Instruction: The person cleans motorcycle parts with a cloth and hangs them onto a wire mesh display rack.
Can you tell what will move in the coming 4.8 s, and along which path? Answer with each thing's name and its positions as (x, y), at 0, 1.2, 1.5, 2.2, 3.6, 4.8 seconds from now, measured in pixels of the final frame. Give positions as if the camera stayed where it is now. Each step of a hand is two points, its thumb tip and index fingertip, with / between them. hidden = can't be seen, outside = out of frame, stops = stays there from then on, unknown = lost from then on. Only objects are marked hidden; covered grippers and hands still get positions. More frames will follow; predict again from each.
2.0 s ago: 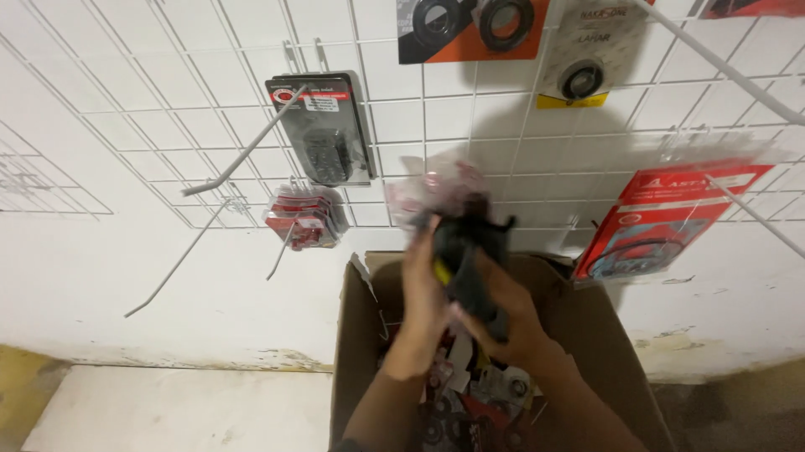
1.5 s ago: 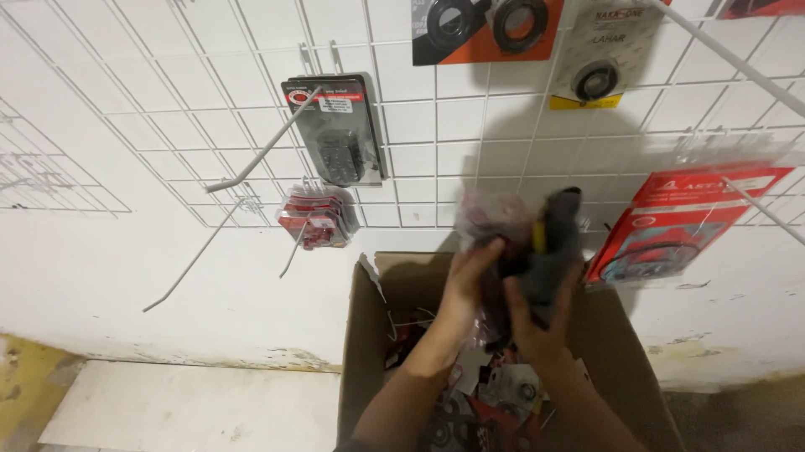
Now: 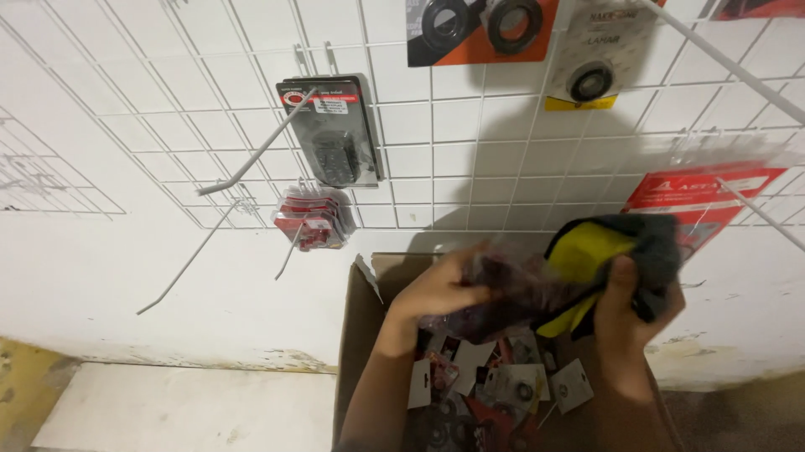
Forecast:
grey and yellow cloth: (613, 266) (532, 276) (518, 263) (495, 282) (546, 328) (541, 257)
clear plastic bag of black handlebar grips: (501, 291) (440, 238) (468, 246) (439, 229) (513, 263) (502, 276)
left hand: (486, 293)/(491, 241) (423, 224)/(416, 201) (484, 266)/(439, 237) (419, 233)/(426, 209) (477, 231)/(510, 229) (490, 241)/(509, 230)
right hand: (605, 255)/(622, 240) (534, 287)/(554, 280) (503, 309)/(522, 281) (486, 320)/(496, 290) (551, 265)/(534, 258) (524, 298)/(535, 278)

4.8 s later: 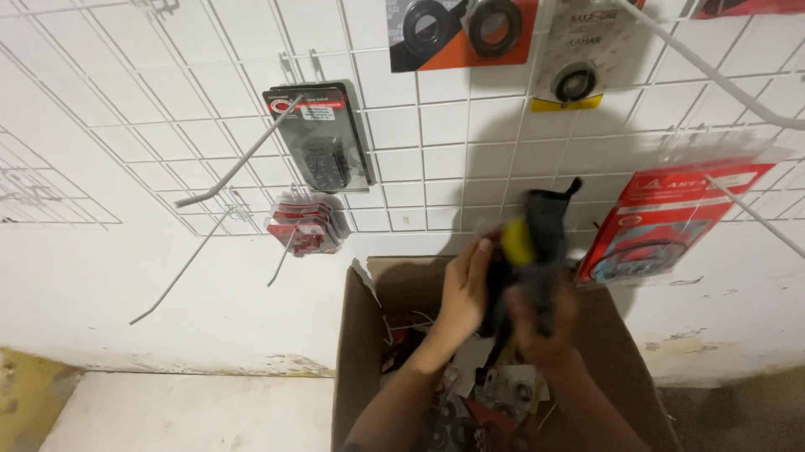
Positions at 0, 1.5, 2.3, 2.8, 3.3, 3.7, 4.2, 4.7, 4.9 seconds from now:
grey and yellow cloth: (535, 257) (542, 260) (507, 262) (515, 274) (567, 256) (502, 260) (559, 230) (551, 252) (564, 236)
clear plastic bag of black handlebar grips: (496, 276) (473, 262) (423, 236) (445, 248) (452, 245) (472, 267) (473, 275) (463, 281) (474, 265)
left hand: (483, 242)/(502, 230) (429, 215)/(446, 211) (350, 220)/(375, 191) (394, 207)/(425, 195) (401, 211)/(430, 199) (472, 242)/(496, 238) (455, 233)/(488, 232) (451, 238)/(486, 235) (457, 229)/(487, 223)
right hand: (519, 298)/(529, 279) (523, 267)/(546, 245) (500, 284)/(512, 262) (507, 273)/(518, 256) (557, 257)/(582, 241) (487, 282)/(493, 255) (553, 239)/(563, 218) (553, 241)/(556, 239) (560, 271)/(565, 253)

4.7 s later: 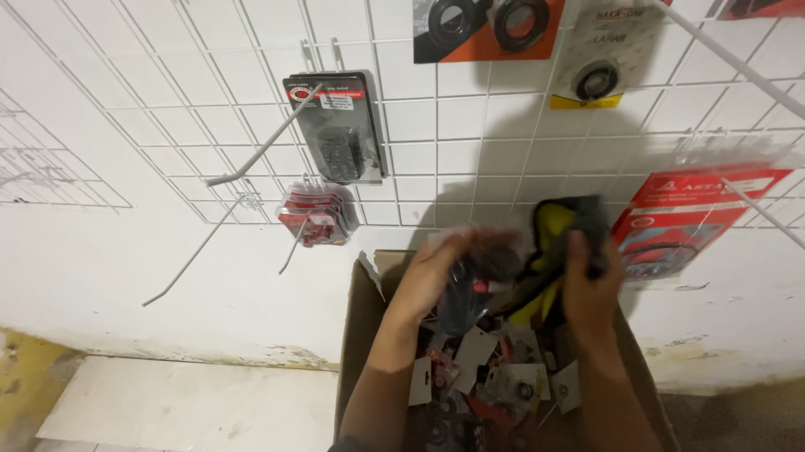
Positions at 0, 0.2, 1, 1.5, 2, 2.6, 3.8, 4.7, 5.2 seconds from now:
grey and yellow cloth: (562, 251) (577, 235) (522, 277) (521, 299) (552, 298) (562, 282) (484, 259) (552, 235) (543, 243)
clear plastic bag of black handlebar grips: (475, 276) (486, 261) (473, 268) (473, 274) (487, 262) (480, 248) (475, 226) (508, 259) (506, 258)
left hand: (465, 233)/(500, 231) (470, 224)/(500, 219) (434, 214)/(452, 209) (437, 220)/(450, 214) (446, 210)/(446, 195) (457, 219)/(502, 210) (447, 225)/(489, 222) (521, 248)/(519, 224) (518, 254)/(516, 222)
right hand: (564, 240)/(567, 238) (572, 270)/(577, 252) (503, 284)/(512, 260) (510, 283)/(515, 259) (534, 287)/(538, 263) (555, 294)/(572, 276) (479, 294)/(481, 258) (546, 239)/(538, 228) (542, 256)/(545, 236)

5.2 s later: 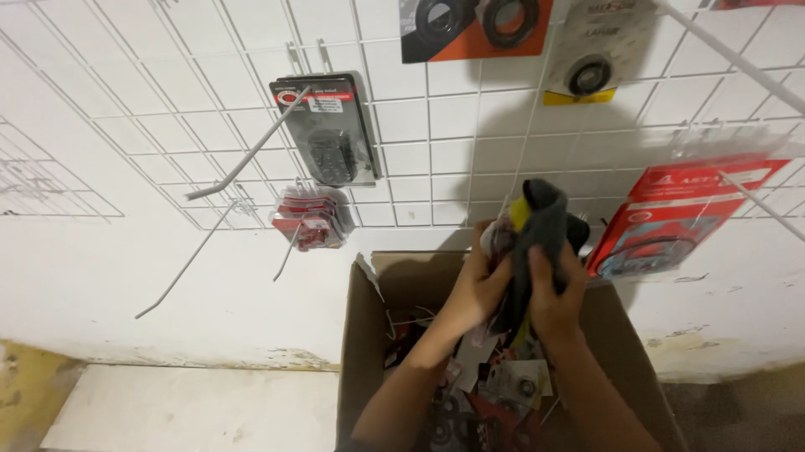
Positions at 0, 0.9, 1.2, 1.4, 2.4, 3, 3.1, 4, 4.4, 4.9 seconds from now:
grey and yellow cloth: (537, 241) (516, 257) (516, 222) (485, 261) (513, 245) (529, 320) (528, 314) (488, 291) (561, 266) (492, 275)
clear plastic bag of black handlebar grips: (501, 257) (479, 237) (470, 233) (431, 236) (460, 245) (480, 261) (472, 253) (449, 217) (479, 232) (445, 216)
left hand: (513, 253)/(510, 220) (488, 244)/(464, 209) (488, 240)/(484, 216) (430, 220)/(428, 203) (462, 235)/(434, 201) (460, 245)/(470, 229) (447, 235)/(467, 228) (440, 220)/(455, 211) (455, 227)/(463, 208) (418, 224)/(430, 207)
right hand: (536, 254)/(539, 234) (504, 303)/(538, 275) (515, 230)/(508, 212) (483, 286)/(484, 272) (507, 284)/(525, 271) (531, 257)/(509, 247) (535, 245)/(495, 237) (485, 331)/(487, 296) (548, 298)/(568, 277) (496, 290)/(501, 264)

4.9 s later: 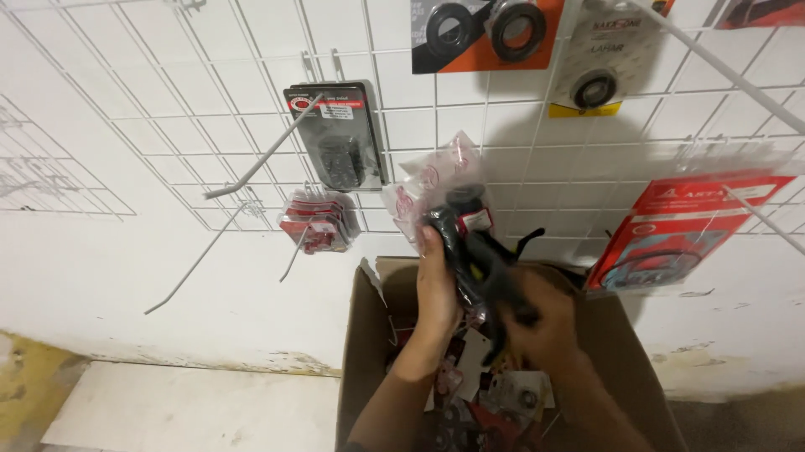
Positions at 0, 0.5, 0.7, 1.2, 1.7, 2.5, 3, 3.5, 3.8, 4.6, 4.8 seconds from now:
grey and yellow cloth: (496, 282) (528, 268) (578, 271) (592, 268) (506, 259) (537, 276) (529, 269) (543, 253) (528, 342) (349, 361) (349, 361)
clear plastic bag of black handlebar grips: (450, 223) (510, 316) (501, 315) (472, 279) (464, 247) (464, 243) (495, 274) (484, 261) (453, 254) (420, 329) (350, 379)
left hand: (424, 230)/(436, 213) (516, 309)/(511, 310) (507, 307)/(506, 311) (443, 254)/(457, 239) (429, 228)/(474, 225) (454, 231)/(450, 204) (520, 277)/(509, 237) (491, 247)/(483, 217) (441, 226)/(438, 207) (418, 298)/(422, 277) (323, 353)/(327, 340)
right hand: (500, 297)/(505, 272) (530, 276)/(549, 267) (588, 251)/(594, 251) (602, 247)/(610, 239) (502, 298)/(508, 265) (526, 282)/(539, 264) (515, 281)/(538, 251) (522, 276)/(532, 254) (502, 295)/(498, 275) (472, 277)/(477, 277) (384, 337)/(388, 338)

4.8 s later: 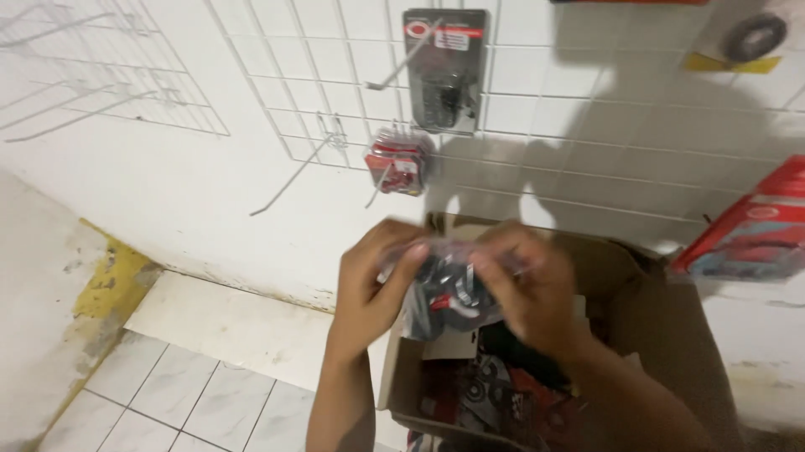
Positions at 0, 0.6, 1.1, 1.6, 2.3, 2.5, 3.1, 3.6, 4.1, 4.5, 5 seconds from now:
grey and yellow cloth: (522, 354) (522, 354) (522, 354) (522, 354) (522, 354) (522, 354) (522, 354) (522, 354) (508, 250) (541, 226) (563, 189)
clear plastic bag of black handlebar grips: (449, 286) (208, 264) (185, 228) (207, 203) (269, 178) (291, 176) (317, 151) (298, 85) stops
small red and black parts package: hidden hidden hidden hidden hidden hidden hidden hidden hidden (488, 238) (526, 229)
left hand: (433, 254)/(435, 246) (246, 259)/(253, 260) (259, 244)/(267, 246) (248, 203)/(257, 208) (296, 176)/(301, 181) (311, 165)/(316, 168) (328, 141)/(332, 139) (282, 162)/(267, 156) (462, 156)/(463, 141) (489, 256)/(474, 238) (525, 197)/(524, 205)
right hand: (481, 259)/(485, 261) (302, 282)/(301, 274) (303, 274)/(299, 254) (294, 216)/(302, 216) (337, 186)/(336, 189) (352, 168)/(347, 171) (353, 160)/(366, 149) (386, 206)/(377, 191) (494, 271)/(492, 228) (533, 215)/(544, 191) (561, 204)/(568, 168)

